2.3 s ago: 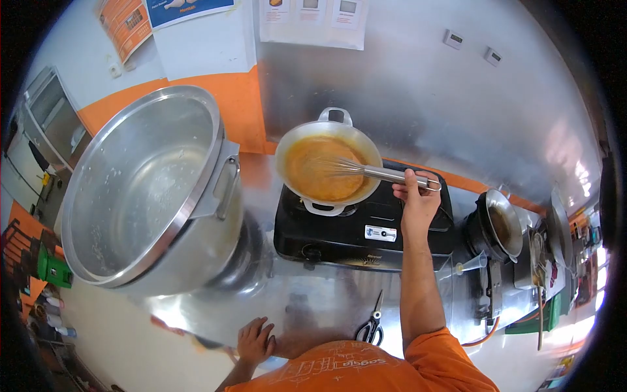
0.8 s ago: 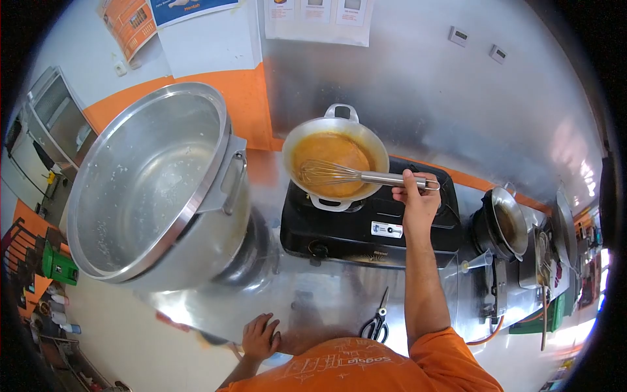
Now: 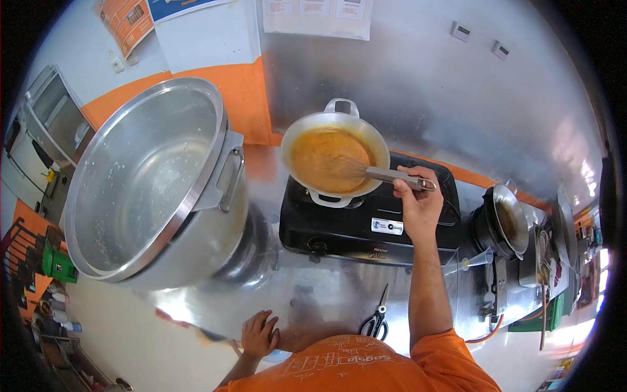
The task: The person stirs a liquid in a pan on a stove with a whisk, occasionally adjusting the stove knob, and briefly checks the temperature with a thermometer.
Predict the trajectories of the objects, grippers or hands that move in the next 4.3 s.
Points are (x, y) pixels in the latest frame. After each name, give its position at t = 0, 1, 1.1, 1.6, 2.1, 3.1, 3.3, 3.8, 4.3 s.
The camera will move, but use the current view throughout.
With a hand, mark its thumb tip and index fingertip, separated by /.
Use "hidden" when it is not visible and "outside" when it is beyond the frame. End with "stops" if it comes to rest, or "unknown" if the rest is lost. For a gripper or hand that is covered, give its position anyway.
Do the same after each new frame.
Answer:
metal balloon whisk: (376, 173) (357, 179) (351, 176) (359, 170) (359, 167) (378, 176) (385, 177) (386, 176) (373, 175)
small yellow food crumb: (307, 192) (307, 192) (307, 192) (307, 192) (307, 192) (307, 192) (307, 192) (309, 216) (314, 258)
left hand: (276, 332)/(276, 320) (274, 331)/(274, 319) (274, 331)/(274, 319) (274, 332)/(274, 319) (274, 332)/(274, 319) (304, 250)/(299, 245) (309, 207)/(303, 202) (305, 198)/(300, 196) (309, 268)/(307, 263)
right hand: (397, 182)/(406, 171) (379, 182)/(385, 171) (375, 178)/(381, 166) (376, 170)/(383, 161) (373, 172)/(380, 163) (407, 182)/(417, 173) (409, 184)/(419, 174) (411, 184)/(420, 174) (394, 179)/(403, 170)

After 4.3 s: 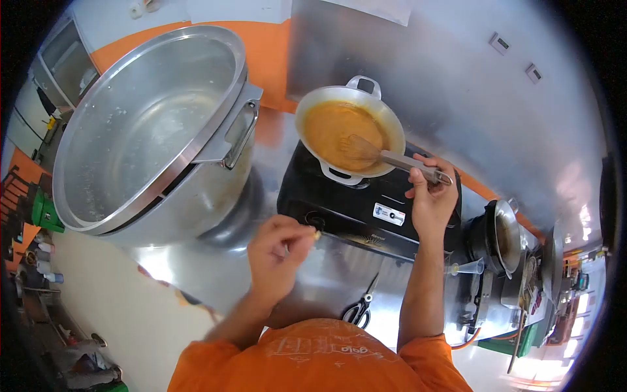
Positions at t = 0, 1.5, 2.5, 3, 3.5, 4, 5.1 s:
metal balloon whisk: (392, 159) (388, 157) (373, 147) (384, 150) (376, 143) (370, 124) (374, 145)
left hand: (311, 245)/(310, 239) outside (225, 283)/(224, 283) stops
right hand: (414, 168)/(424, 160) (408, 169)/(417, 160) (386, 158)/(396, 149) (405, 152)/(414, 147) (395, 146)/(404, 140) (389, 130)/(396, 124) (398, 147)/(407, 141)

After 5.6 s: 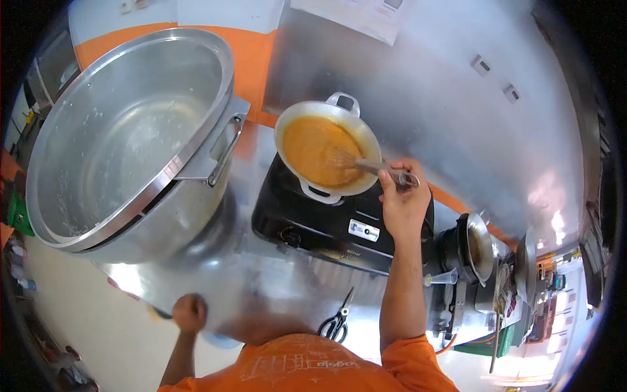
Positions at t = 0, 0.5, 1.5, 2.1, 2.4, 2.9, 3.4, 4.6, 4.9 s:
metal balloon whisk: (368, 166) (371, 167) (349, 164) (348, 169) (368, 167) (366, 170) (370, 148) (360, 149) (363, 149)
right hand: (383, 171)/(392, 166) (385, 174)/(394, 170) (361, 174)/(371, 172) (368, 178)/(376, 174) (385, 177)/(393, 170) (403, 171)/(410, 172) (389, 147)/(399, 144) (407, 140)/(410, 140) (410, 142)/(414, 139)

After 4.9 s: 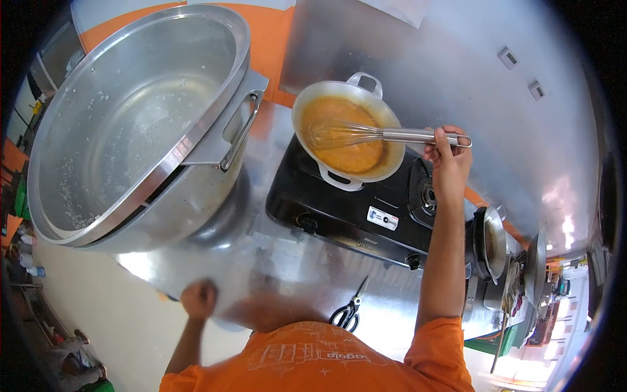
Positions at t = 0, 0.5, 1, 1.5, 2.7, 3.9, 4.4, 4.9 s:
right hand: (439, 130)/(443, 127) (447, 135)/(448, 133) (444, 140)/(445, 140) (443, 143)/(443, 143) (443, 140)/(445, 141) stops

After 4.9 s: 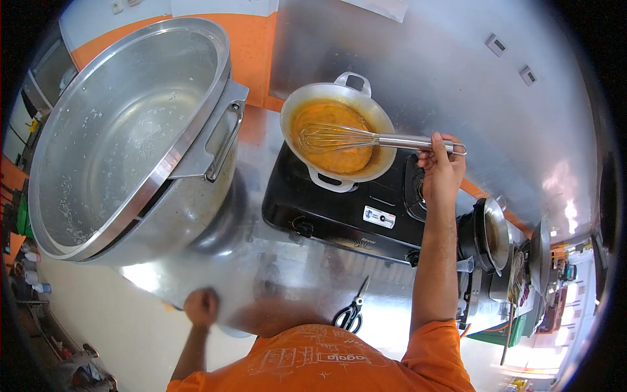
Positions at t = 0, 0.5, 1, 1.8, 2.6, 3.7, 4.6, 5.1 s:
metal balloon whisk: (381, 140) (397, 144) (389, 154) (386, 156) (387, 157) (387, 121) (398, 129) (398, 129)
left hand: (210, 293)/(210, 295) (210, 293)/(210, 295) (211, 292)/(210, 293) (211, 293)/(211, 294) (212, 292)/(211, 293) (213, 294)/(212, 295) (309, 237)/(294, 242) (308, 236)/(295, 240)
right hand: (437, 135)/(439, 135) (452, 148)/(454, 148) (436, 165)/(438, 164) (432, 165)/(435, 163) (432, 163)/(436, 163) (403, 118)/(411, 116) (416, 111)/(424, 111) (421, 110)/(429, 111)

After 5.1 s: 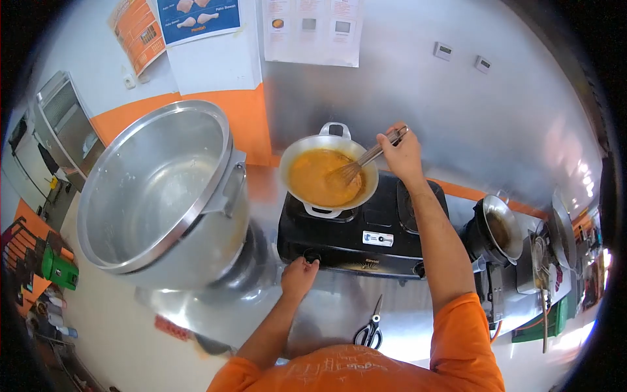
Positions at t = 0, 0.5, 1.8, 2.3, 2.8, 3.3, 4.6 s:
metal balloon whisk: (365, 159) (372, 157) (350, 157) (349, 153) (359, 154) (346, 150) (346, 145)
left hand: (317, 264)/(307, 270) (316, 266)/(309, 261) (260, 328)/(254, 317) stops
right hand: (379, 137)/(387, 136) (386, 138)/(394, 136) (366, 141)/(373, 139) (366, 136)/(375, 134) (368, 133)/(377, 129) (359, 132)/(368, 128) (355, 126)/(361, 126)

